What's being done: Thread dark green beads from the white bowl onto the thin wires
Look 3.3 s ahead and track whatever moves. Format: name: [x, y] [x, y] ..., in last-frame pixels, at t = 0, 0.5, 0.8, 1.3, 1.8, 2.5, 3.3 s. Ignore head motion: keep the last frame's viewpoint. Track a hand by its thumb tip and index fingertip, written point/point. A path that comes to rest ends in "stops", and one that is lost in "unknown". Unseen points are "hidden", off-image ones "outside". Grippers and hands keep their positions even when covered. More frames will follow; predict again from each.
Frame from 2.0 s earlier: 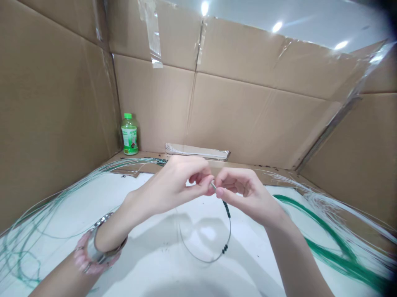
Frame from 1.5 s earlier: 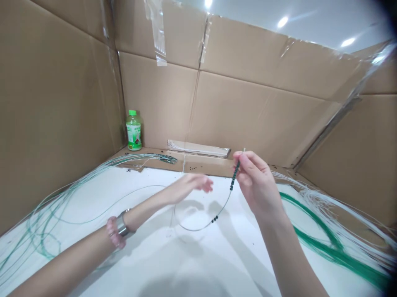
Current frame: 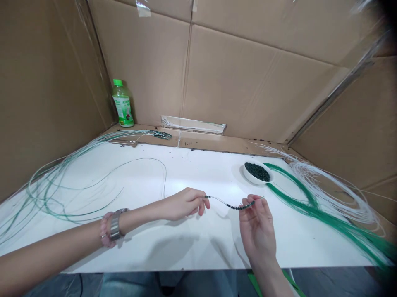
thin wire strung with dark green beads: [211, 196] [208, 201] [209, 202] [212, 204] [213, 209] [215, 230] [216, 206]
left hand: [203, 200]/[203, 211] [196, 205]/[184, 204] [199, 200]/[196, 214] [203, 204]/[185, 202] [199, 211]/[190, 207] [228, 219]/[222, 233] [222, 201]/[213, 214]
right hand: [257, 198]/[257, 200] [254, 207]/[254, 209] [250, 207]/[249, 210] [247, 208]/[247, 214] [244, 208]/[244, 216] [237, 203]/[236, 207] [224, 204]/[218, 203]

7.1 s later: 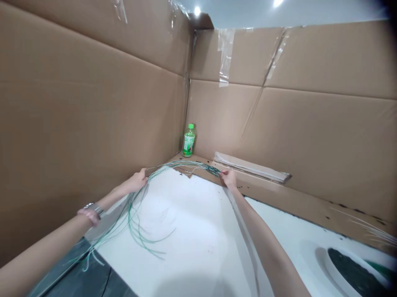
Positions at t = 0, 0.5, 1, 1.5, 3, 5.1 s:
left hand: [152, 178]/[151, 174] [202, 189]/[204, 181] outside outside outside unknown
right hand: [220, 166]/[221, 164] [246, 182]/[245, 178] outside outside unknown

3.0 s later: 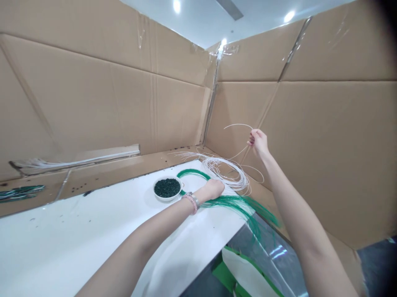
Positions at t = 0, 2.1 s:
thin green and white wire strand: [248, 144] [228, 141]
left hand: [223, 197]/[223, 191] [228, 121]/[226, 119]
right hand: [251, 128]/[248, 127] [228, 136]/[224, 134]

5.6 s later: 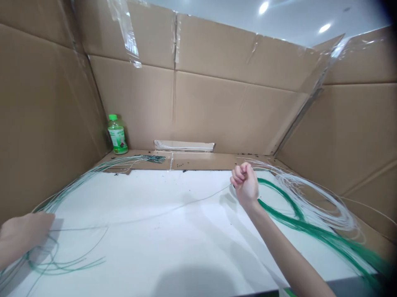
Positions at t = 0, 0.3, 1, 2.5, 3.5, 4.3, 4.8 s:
thin green and white wire strand: [146, 218] [153, 257] [157, 274] hidden [181, 240] [171, 250] [162, 240]
right hand: [246, 160]/[241, 171] [223, 175]/[221, 190] [211, 187]/[207, 205] [183, 206]/[180, 191] [201, 209]/[190, 223] [194, 213]/[183, 227] [214, 197]/[215, 198]

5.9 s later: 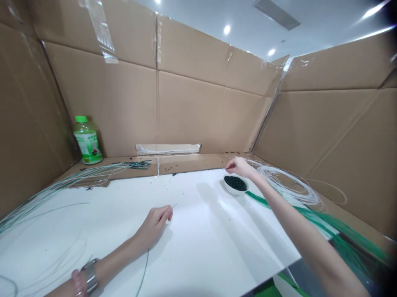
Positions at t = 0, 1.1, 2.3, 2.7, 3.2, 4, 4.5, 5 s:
pinch of dark green beads: [227, 169] [205, 181] stops
left hand: [170, 208]/[165, 222] [171, 210]/[163, 225] [170, 213]/[163, 227] stops
right hand: [222, 172]/[222, 170] [202, 181]/[202, 179] [202, 181]/[203, 179] [202, 181]/[203, 178] [203, 180]/[204, 177] [203, 179]/[204, 177] [203, 182]/[204, 179] [204, 184]/[206, 182]

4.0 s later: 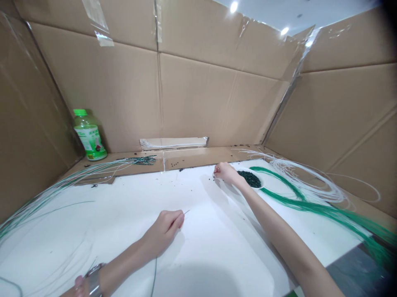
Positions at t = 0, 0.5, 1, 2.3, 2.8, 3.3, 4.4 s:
right hand: [213, 175]/[213, 172] [213, 177]/[213, 175] [214, 180]/[215, 177] [241, 171]/[242, 168] [241, 173]/[241, 170] [214, 179]/[214, 177] [215, 179]/[215, 176]

